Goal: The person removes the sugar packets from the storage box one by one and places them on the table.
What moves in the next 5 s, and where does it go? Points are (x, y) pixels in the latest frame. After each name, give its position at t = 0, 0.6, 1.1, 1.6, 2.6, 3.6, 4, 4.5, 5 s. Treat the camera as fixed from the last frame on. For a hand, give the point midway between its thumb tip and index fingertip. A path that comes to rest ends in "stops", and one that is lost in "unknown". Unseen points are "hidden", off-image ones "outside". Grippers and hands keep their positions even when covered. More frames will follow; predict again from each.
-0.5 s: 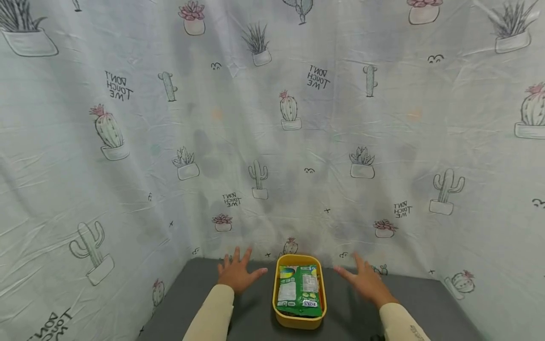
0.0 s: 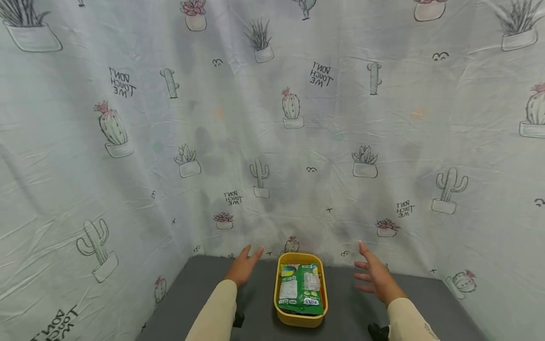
green packet: (301, 289) (301, 289) (301, 289) (301, 289) (299, 288) (301, 285) (303, 284) (313, 278) (322, 270)
left hand: (253, 249) (260, 259) (274, 272) (274, 287) (275, 287) (275, 285) stops
right hand: (360, 249) (347, 255) (328, 261) (318, 266) (307, 276) (309, 278) (312, 276) (321, 270) (331, 261)

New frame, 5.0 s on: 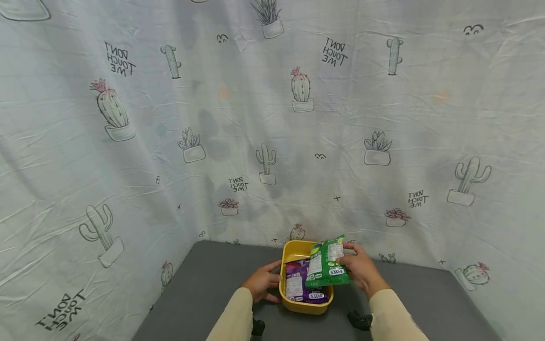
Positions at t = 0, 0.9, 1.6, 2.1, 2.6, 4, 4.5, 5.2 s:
green packet: (328, 262) (347, 259) (365, 269) (374, 276) (377, 284) (379, 295) stops
right hand: (337, 254) (359, 252) (379, 261) (389, 266) (391, 275) (401, 299) (412, 297) (392, 279)

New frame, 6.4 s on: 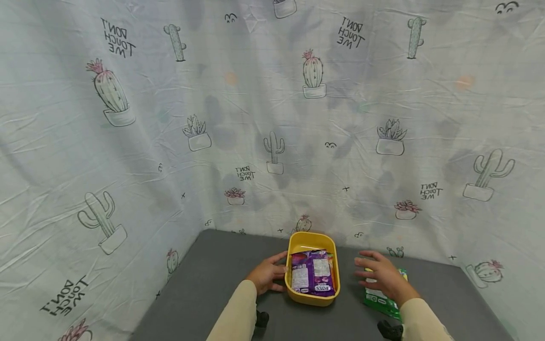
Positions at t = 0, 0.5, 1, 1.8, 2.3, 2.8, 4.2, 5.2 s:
purple packet: (312, 273) (312, 273) (312, 273) (311, 273) (310, 272) (310, 271) (313, 267) (321, 257)
right hand: (356, 256) (338, 250) (330, 251) (322, 251) (321, 254) (320, 260) (321, 259) (330, 249)

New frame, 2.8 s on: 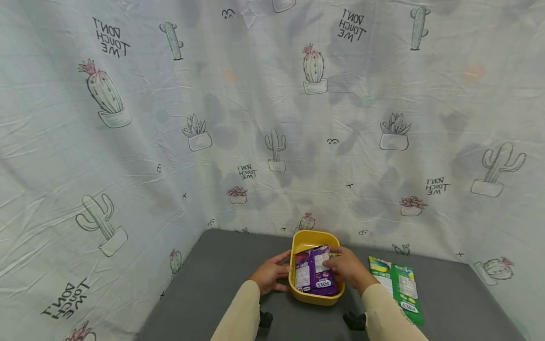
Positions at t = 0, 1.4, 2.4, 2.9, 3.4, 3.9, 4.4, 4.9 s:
purple packet: (314, 270) (317, 266) (325, 256) (334, 252) (346, 245) (360, 243) (376, 247) (383, 254)
right hand: (324, 259) (324, 258) (334, 248) (343, 242) (356, 237) (370, 235) (386, 241) (395, 247)

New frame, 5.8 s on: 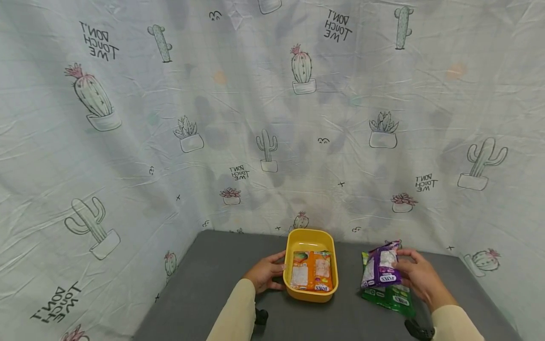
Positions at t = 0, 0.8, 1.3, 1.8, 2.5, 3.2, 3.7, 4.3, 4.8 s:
purple packet: (381, 266) (388, 278) stops
right hand: (393, 260) (406, 277) (411, 282) unknown

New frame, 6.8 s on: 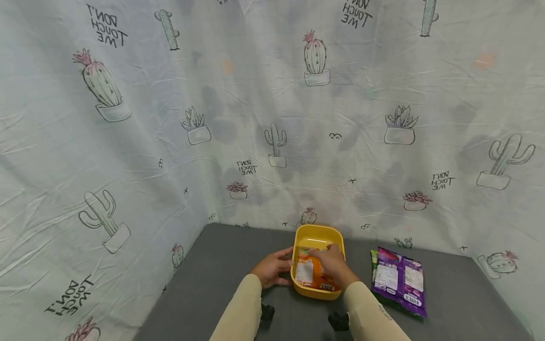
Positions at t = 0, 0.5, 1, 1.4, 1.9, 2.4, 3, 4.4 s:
orange packet: (316, 270) (315, 269) (315, 266) (315, 266) (314, 265) (314, 265) (314, 264) (323, 251)
right hand: (318, 251) (321, 250) (322, 251) (323, 251) (321, 256) (322, 255) (322, 253) (337, 241)

